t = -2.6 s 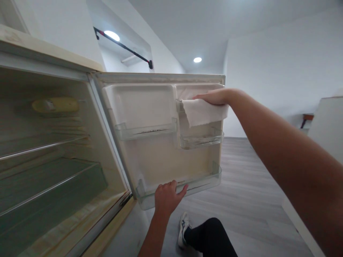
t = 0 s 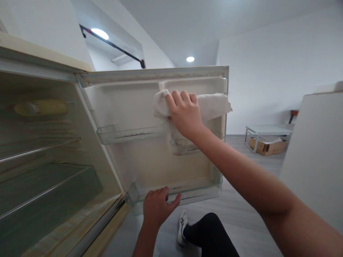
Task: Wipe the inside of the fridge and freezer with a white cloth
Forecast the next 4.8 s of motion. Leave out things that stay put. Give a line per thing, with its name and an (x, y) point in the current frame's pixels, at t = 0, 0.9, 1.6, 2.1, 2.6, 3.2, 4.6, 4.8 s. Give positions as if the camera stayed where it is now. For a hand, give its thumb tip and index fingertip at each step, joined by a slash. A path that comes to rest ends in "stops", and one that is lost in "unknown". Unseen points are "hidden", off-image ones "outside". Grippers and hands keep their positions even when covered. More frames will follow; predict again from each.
white cloth: (196, 106) (197, 104) (197, 104) (195, 104) (169, 117) (136, 134) (170, 139) (170, 140)
left hand: (178, 193)/(167, 200) (179, 190)/(169, 197) (179, 192)/(168, 198) (179, 191)/(169, 197) (179, 194)/(169, 198) (178, 195)/(168, 200) (175, 200)/(164, 206) (174, 201)/(164, 206)
right hand: (168, 109)/(166, 98) (206, 110)/(204, 94) (203, 110)/(204, 94) (202, 114)/(198, 93) unknown

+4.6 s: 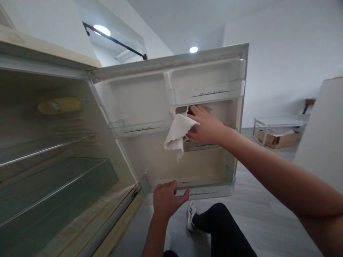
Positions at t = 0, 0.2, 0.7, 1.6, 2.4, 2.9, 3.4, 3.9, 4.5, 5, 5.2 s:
white cloth: (180, 131) (179, 132) (184, 123) hidden (189, 123) (197, 121) (191, 130) (204, 142) (207, 149) (230, 149) (240, 149)
left hand: (185, 189)/(175, 194) (184, 189)/(175, 194) (185, 188)/(176, 193) (189, 180)/(179, 187) (189, 181)/(178, 188) (188, 182)/(178, 189) stops
right hand: (185, 131)/(185, 122) (185, 131)/(186, 123) (190, 126)/(195, 118) unknown

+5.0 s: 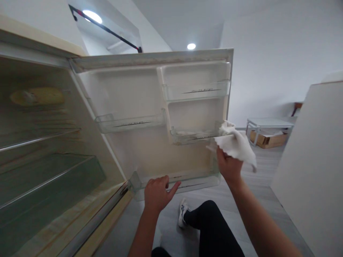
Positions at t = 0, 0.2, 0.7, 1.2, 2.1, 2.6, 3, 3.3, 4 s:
white cloth: (220, 148) (229, 148) (190, 152) (189, 154) (175, 133) (201, 127) (187, 130) (185, 130) (197, 175)
left hand: (179, 183)/(168, 189) (179, 183)/(167, 189) (179, 183)/(168, 189) (179, 184)/(167, 189) (178, 183)/(168, 188) (179, 183)/(168, 188) (180, 182)/(168, 188) (180, 181)/(169, 187) (171, 190)/(169, 177)

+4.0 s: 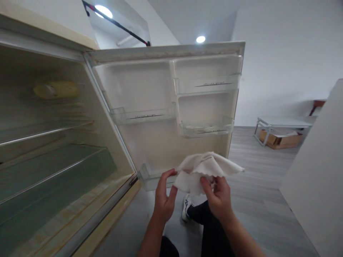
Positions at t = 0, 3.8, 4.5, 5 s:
white cloth: (204, 170) (175, 151) (159, 138) (183, 149)
left hand: (177, 183)/(175, 171) (165, 184)/(158, 177) (166, 182)/(159, 176) (166, 180)/(159, 175)
right hand: (202, 178)/(204, 179) (159, 161)/(161, 158) (156, 147)/(159, 133) (188, 154)/(181, 146)

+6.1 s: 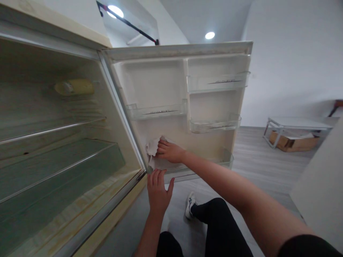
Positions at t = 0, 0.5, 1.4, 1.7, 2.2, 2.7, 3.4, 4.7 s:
white cloth: (156, 152) (198, 154) (161, 163) (169, 167) (205, 157) (155, 179) (194, 167) (215, 167)
left hand: (172, 178)/(166, 171) (172, 179)/(166, 171) (174, 181)/(166, 168) (174, 187)/(163, 174) (174, 187)/(164, 173) (164, 208)/(154, 199) (171, 173)/(167, 163) (176, 171)/(170, 174)
right hand: (163, 157)/(156, 157) (206, 158)/(203, 161) (167, 168)/(162, 170) (178, 174)/(174, 173) (215, 164)/(210, 161) (159, 192)/(158, 182) (196, 167)/(192, 163) (220, 160)/(208, 155)

